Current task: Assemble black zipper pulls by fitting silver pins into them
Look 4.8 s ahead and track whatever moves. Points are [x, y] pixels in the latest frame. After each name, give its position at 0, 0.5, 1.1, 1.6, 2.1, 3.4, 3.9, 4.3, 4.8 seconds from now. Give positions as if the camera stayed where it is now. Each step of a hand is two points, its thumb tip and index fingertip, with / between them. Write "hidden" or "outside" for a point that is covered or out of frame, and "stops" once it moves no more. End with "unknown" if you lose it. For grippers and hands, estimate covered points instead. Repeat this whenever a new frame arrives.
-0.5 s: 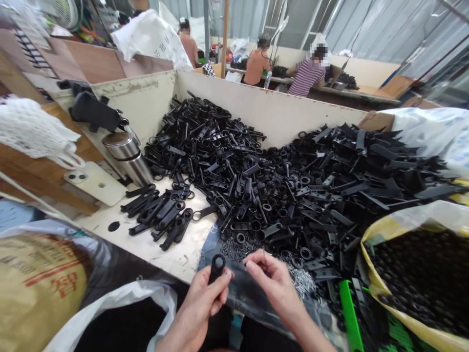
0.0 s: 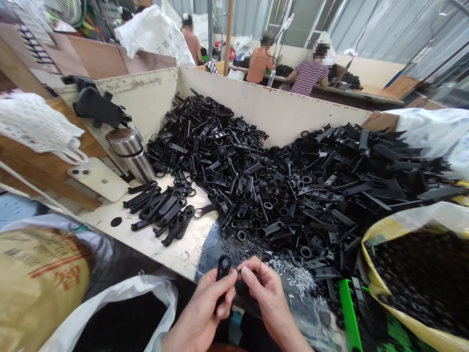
black ring-ended zipper pull: [222, 274] [225, 276] [230, 272] [236, 277] [236, 282] [230, 280] stops
small silver pin: [240, 272] [241, 272] [246, 274] [250, 275] hidden hidden hidden hidden hidden
left hand: [239, 269]/[233, 279] [243, 273]/[232, 280] [248, 271]/[239, 279] [252, 276]/[236, 287] [244, 305]/[249, 289] [238, 278]/[240, 286] [241, 279]/[239, 290] [242, 279]/[240, 290] [243, 277]/[239, 286]
right hand: [242, 266]/[238, 273] [245, 268]/[240, 276] [251, 275]/[246, 280] [255, 285]/[250, 279] [252, 282]/[247, 279] [254, 289]/[243, 270] [256, 292]/[239, 284] [254, 291]/[238, 283] [250, 293]/[238, 284]

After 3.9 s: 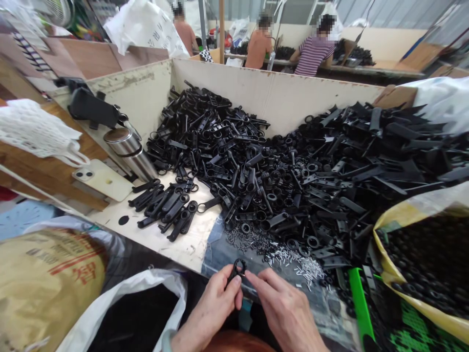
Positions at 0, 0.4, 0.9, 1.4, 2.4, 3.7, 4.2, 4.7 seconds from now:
black ring-ended zipper pull: [237, 272] [236, 273] [236, 272] [237, 271] [237, 273] [243, 272] [246, 272] [245, 266]
left hand: [246, 270]/[245, 281] [247, 271]/[245, 281] [248, 268]/[245, 277] [245, 270]/[244, 280] [248, 274]/[246, 275] [259, 289]/[246, 278] [258, 270]/[254, 267] [245, 264]/[252, 246]
right hand: [261, 283]/[244, 275] [259, 282]/[243, 274] [256, 284]/[244, 275] [256, 282]/[244, 277] [270, 299]/[255, 292] [250, 294]/[248, 294] [336, 231]/[327, 226] [336, 234]/[324, 223]

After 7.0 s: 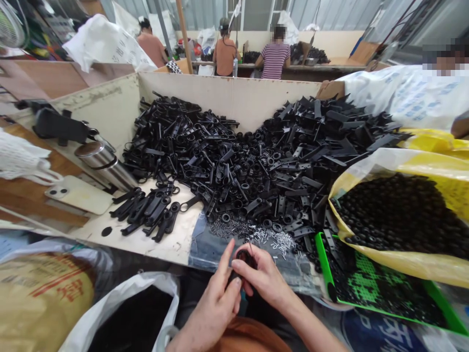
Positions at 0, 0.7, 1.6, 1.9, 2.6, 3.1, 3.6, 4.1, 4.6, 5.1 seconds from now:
black ring-ended zipper pull: [241, 264] [237, 260] [194, 243] [155, 221] [148, 208] hidden hidden hidden hidden hidden
black ring-ended zipper pull: hidden hidden hidden hidden [163, 176] [213, 242] [219, 253] [207, 256] [213, 262] [216, 264]
small round black insert: hidden hidden hidden hidden hidden hidden [249, 205] [231, 223] [219, 249] [220, 252]
left hand: [238, 275]/[230, 245] [226, 265]/[232, 276] [183, 248]/[191, 252] [145, 226]/[149, 227] [147, 217]/[149, 216] [209, 237]/[212, 233] [225, 237]/[227, 236] [210, 240]/[216, 239] [212, 248]/[221, 248] [214, 251]/[223, 251]
right hand: [231, 261]/[234, 264] [223, 256]/[227, 262] [186, 233]/[199, 240] [148, 212]/[160, 214] [160, 177]/[164, 170] [213, 247]/[204, 230] [251, 199]/[248, 202] [229, 226]/[227, 228] [228, 253]/[217, 242] [225, 257]/[220, 249]

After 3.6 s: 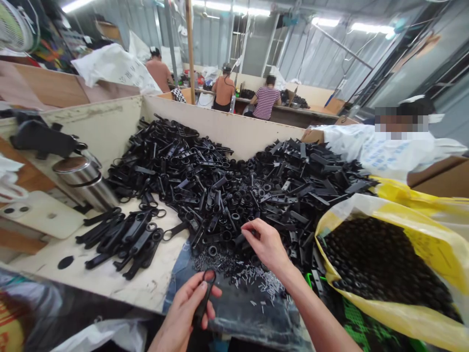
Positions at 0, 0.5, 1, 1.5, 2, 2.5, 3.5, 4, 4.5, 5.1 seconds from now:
black ring-ended zipper pull: [204, 297] [190, 301] [196, 310] [199, 313] [203, 327] [208, 301] [200, 340] [207, 281] [189, 286] [185, 292]
thin silver metal pick: hidden hidden hidden hidden hidden hidden hidden [234, 276] [215, 270] [228, 274]
small round black insert: [241, 239] [220, 257] [205, 293] [205, 297] [210, 322] hidden hidden [211, 275] [193, 278] [188, 284]
left hand: [213, 277]/[214, 273] [195, 280]/[202, 277] [197, 293]/[207, 290] [199, 297]/[208, 293] [216, 315]/[223, 318] [209, 308]/[219, 291] [209, 351]/[213, 331] [207, 282]/[206, 282] [199, 282]/[199, 286] [205, 286]/[201, 296]
right hand: [244, 233]/[241, 235] [218, 261]/[215, 263] [214, 299]/[204, 284] [211, 304]/[206, 294] [211, 334]/[207, 311] [212, 296]/[204, 283] [209, 338]/[203, 316] [229, 275]/[225, 279] [217, 273]/[213, 280] [207, 286]/[207, 295]

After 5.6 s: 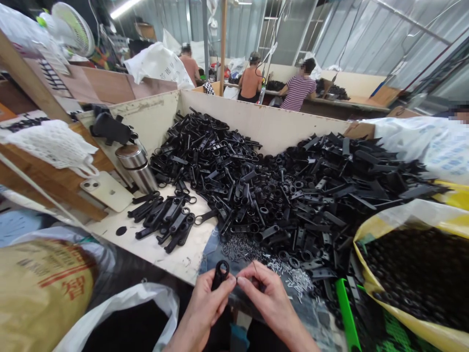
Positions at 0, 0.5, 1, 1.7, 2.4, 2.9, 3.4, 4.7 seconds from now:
black ring-ended zipper pull: [220, 275] [226, 271] [238, 282] [238, 284] [233, 279] [233, 279] [235, 281] hidden
thin silver metal pick: [255, 268] [266, 276] [276, 278] hidden hidden hidden hidden [299, 196]
small round black insert: [223, 268] [229, 263] [240, 271] hidden hidden hidden hidden hidden
small silver pin: [237, 279] [243, 277] [253, 276] hidden hidden hidden hidden hidden
left hand: [239, 271]/[232, 283] [243, 270]/[236, 280] [252, 294]/[250, 285] [241, 298]/[240, 277] [240, 279]/[240, 292] [239, 280]/[240, 291] [239, 285]/[237, 283] unknown
right hand: [239, 276]/[237, 285] [247, 278]/[242, 277] [256, 278]/[253, 278] [247, 283]/[245, 289] [248, 290]/[235, 281] [258, 291]/[242, 282] [250, 288]/[238, 288] [310, 202]/[308, 206]

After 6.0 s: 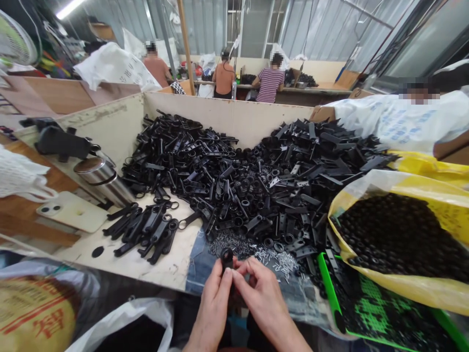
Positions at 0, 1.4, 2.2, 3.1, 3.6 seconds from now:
black ring-ended zipper pull: [227, 264] [233, 291] [221, 281] [169, 229] [160, 233]
left hand: [230, 268]/[231, 257] [229, 307]/[233, 302] [206, 286]/[226, 297] [169, 230]/[168, 215] [162, 238]/[164, 224]
right hand: [231, 268]/[238, 285] [230, 286]/[233, 292] [216, 268]/[217, 279] [187, 224]/[183, 223] [191, 189]/[190, 198]

